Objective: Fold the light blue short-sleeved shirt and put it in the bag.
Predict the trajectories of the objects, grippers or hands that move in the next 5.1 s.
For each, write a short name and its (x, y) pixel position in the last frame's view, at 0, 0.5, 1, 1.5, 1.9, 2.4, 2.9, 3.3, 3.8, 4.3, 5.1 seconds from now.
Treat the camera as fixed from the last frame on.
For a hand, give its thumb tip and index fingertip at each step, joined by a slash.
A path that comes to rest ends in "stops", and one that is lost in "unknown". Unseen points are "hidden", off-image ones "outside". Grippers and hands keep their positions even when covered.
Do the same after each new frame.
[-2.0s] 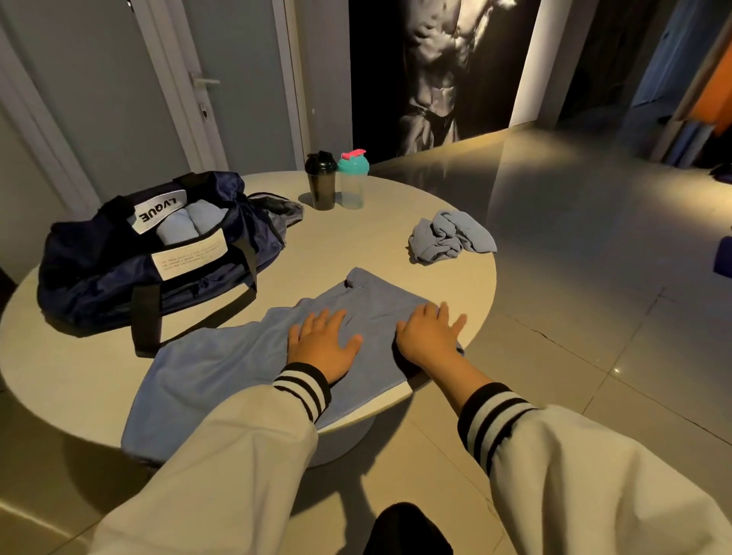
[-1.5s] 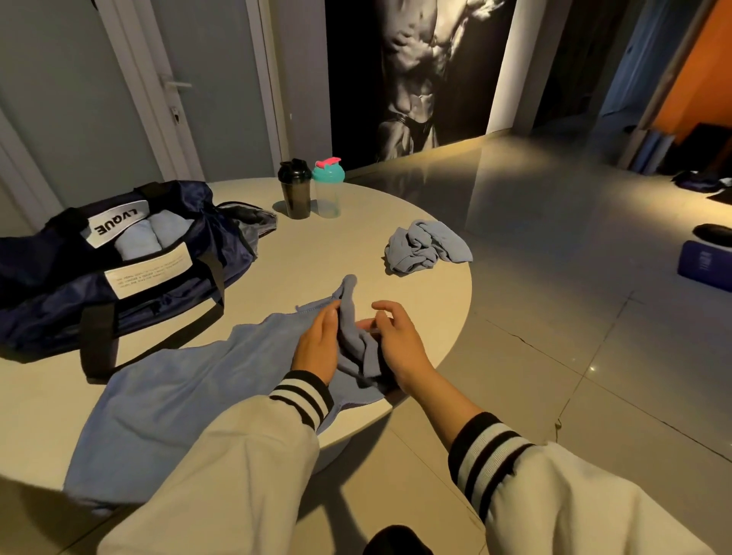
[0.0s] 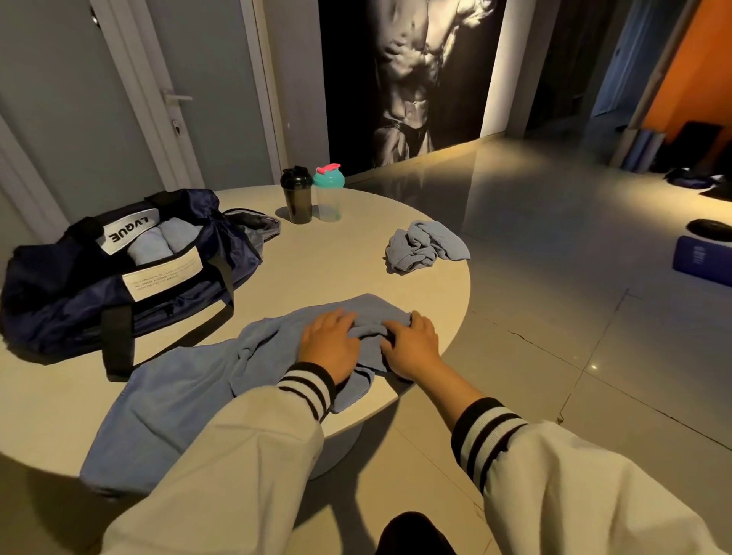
light blue cloth (shirt): (257, 366) (272, 367) (277, 352) (285, 350) (301, 351) (317, 369) (300, 375) (297, 375) (298, 375) (292, 377) (274, 373)
left hand: (351, 334)/(350, 311) (393, 344)/(393, 352) (386, 331)/(379, 313) (361, 317)/(373, 306) (294, 347)/(304, 333) (186, 390)/(186, 370) (118, 405)/(126, 360) (151, 406)/(156, 382) (158, 400)/(145, 370) (194, 403)/(187, 376) (329, 371)/(339, 350)
right hand: (386, 336)/(385, 321) (411, 327)/(409, 325) (406, 324)/(407, 317) (407, 335)/(399, 321) (323, 359)/(320, 345) (241, 387)/(251, 373) (198, 412)/(205, 376) (165, 428)/(185, 388) (181, 415)/(201, 378) (222, 399)/(232, 386) (372, 373)/(373, 361)

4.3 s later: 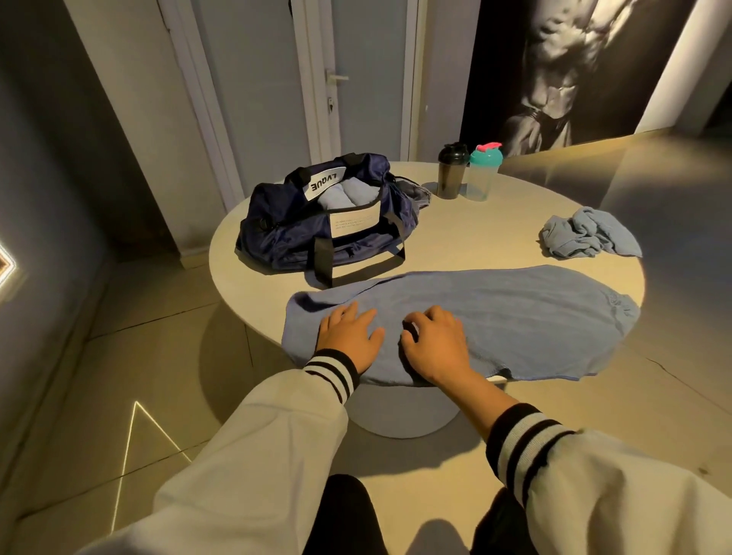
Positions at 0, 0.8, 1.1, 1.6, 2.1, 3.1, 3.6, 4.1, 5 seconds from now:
light blue cloth (shirt): (463, 324) (443, 318) (442, 315) (457, 310) (452, 325) (492, 323) (492, 324) (483, 319) (491, 311)
left hand: (379, 325)/(369, 305) (498, 327)/(505, 312) (557, 345)/(552, 325) (603, 318)/(600, 310) (452, 291)/(438, 273) (442, 313)/(439, 300) (407, 295)/(392, 271) (395, 298)/(400, 286) (426, 326)/(426, 305)
right hand: (405, 327)/(408, 320) (539, 339)/(536, 331) (587, 342)/(591, 339) (644, 316)/(643, 296) (499, 324)/(486, 314) (528, 323)/(530, 309) (434, 327)/(438, 309) (427, 303)/(437, 290) (439, 324)/(442, 321)

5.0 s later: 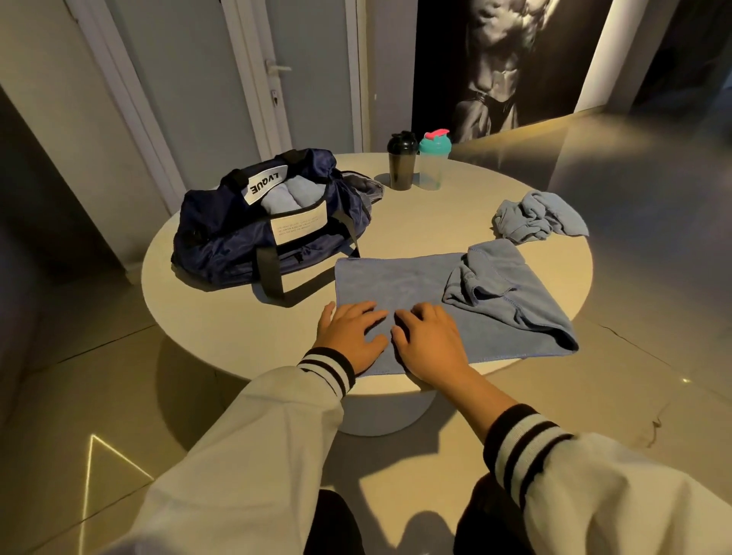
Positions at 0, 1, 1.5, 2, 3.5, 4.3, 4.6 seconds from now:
light blue cloth (shirt): (448, 307) (446, 307) (431, 309) (427, 308) (425, 308) (425, 310) (420, 313)
left hand: (384, 330)/(383, 307) (360, 301)/(370, 295) (386, 325)/(388, 302) (390, 330)/(389, 309) (356, 333)/(360, 304) (340, 346)/(348, 315) (326, 347)/(339, 316)
right hand: (397, 326)/(401, 322) (391, 296)/(377, 281) (398, 327)/(389, 313) (422, 326)/(420, 298) (420, 315)/(405, 308) (370, 337)/(364, 325) (355, 328)/(355, 320)

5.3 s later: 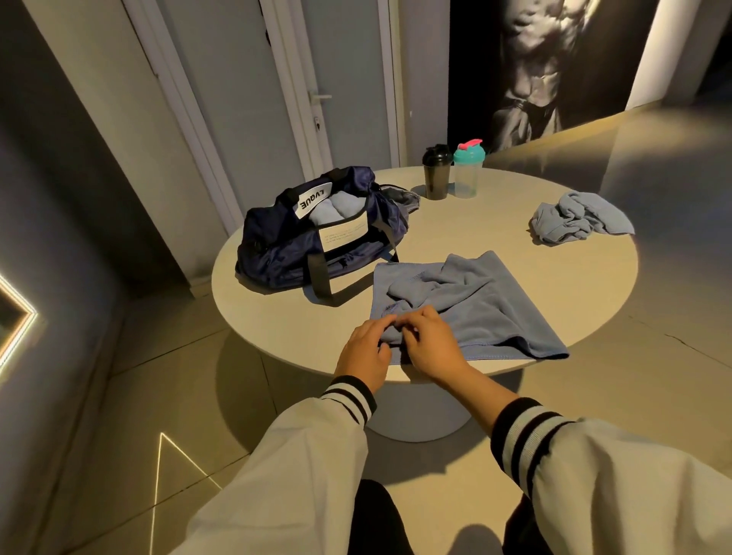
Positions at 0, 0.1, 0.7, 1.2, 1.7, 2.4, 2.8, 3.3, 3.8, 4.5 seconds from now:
left hand: (382, 344)/(393, 313) (384, 340)/(392, 318) (364, 342)/(378, 326) (368, 337)/(382, 326) (379, 321)/(390, 315) (381, 308)/(382, 291) (381, 307)/(376, 287) (385, 306)/(381, 286) (391, 307)/(381, 286) (381, 303)/(374, 283)
right hand: (405, 329)/(395, 322) (398, 333)/(391, 324) (389, 340)/(383, 338) (388, 351)/(376, 352) (403, 294)/(396, 283) (398, 285)/(394, 272) (394, 293)/(400, 285) (395, 286)/(398, 260) (385, 282)/(379, 274) (383, 289)/(381, 264)

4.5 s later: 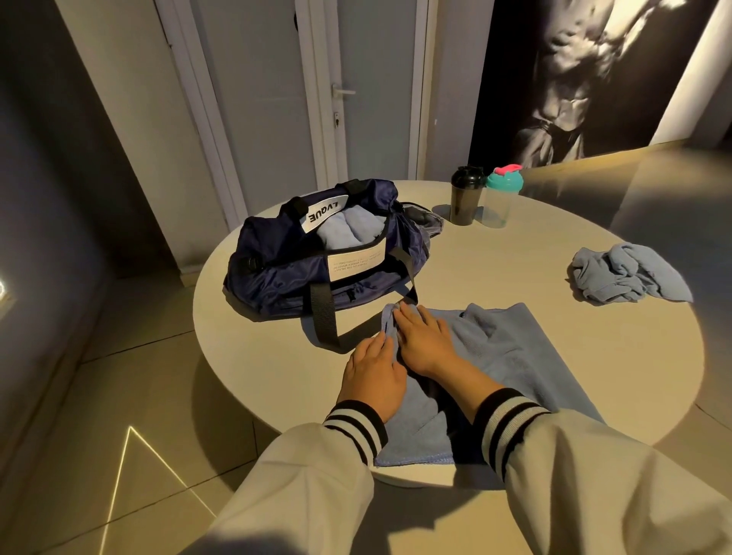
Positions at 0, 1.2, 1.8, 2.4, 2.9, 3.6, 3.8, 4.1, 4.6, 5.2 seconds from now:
left hand: (393, 356)/(386, 327) (393, 358)/(390, 328) (393, 358)/(385, 329) (411, 401)/(409, 369) (464, 424)/(454, 393) (481, 430)/(474, 404) (501, 450)/(508, 431) (502, 448)/(508, 431) (502, 456)/(505, 460) (524, 432)/(509, 407)
right hand: (396, 335)/(396, 303) (401, 324)/(395, 295) (410, 335)/(411, 333) (478, 397)/(475, 382) (545, 455)/(536, 447) (553, 467)/(539, 448) (552, 458)/(539, 447) (554, 463)/(545, 446) (567, 448)/(550, 429) (592, 432)/(580, 447)

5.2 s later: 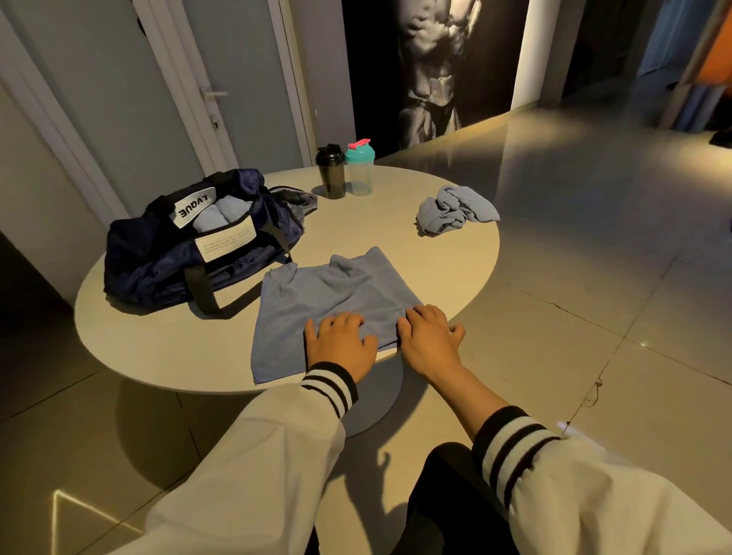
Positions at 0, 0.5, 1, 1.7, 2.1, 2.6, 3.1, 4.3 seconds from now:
light blue cloth (shirt): (334, 311) (336, 314) (340, 314) (342, 314) (345, 310) (350, 316) (349, 316) (360, 312)
left hand: (366, 333)/(360, 321) (394, 332)/(394, 312) (401, 328)/(402, 308) (414, 338)/(412, 339) (359, 288)/(361, 275) (353, 282)/(345, 264) (336, 271)/(340, 271) (300, 275)/(291, 262)
right hand: (408, 317)/(406, 331) (415, 319)/(405, 321) (424, 330)/(416, 317) (427, 329)/(421, 319) (389, 282)/(386, 280) (384, 272)/(392, 254) (364, 278)/(364, 265) (331, 282)/(335, 271)

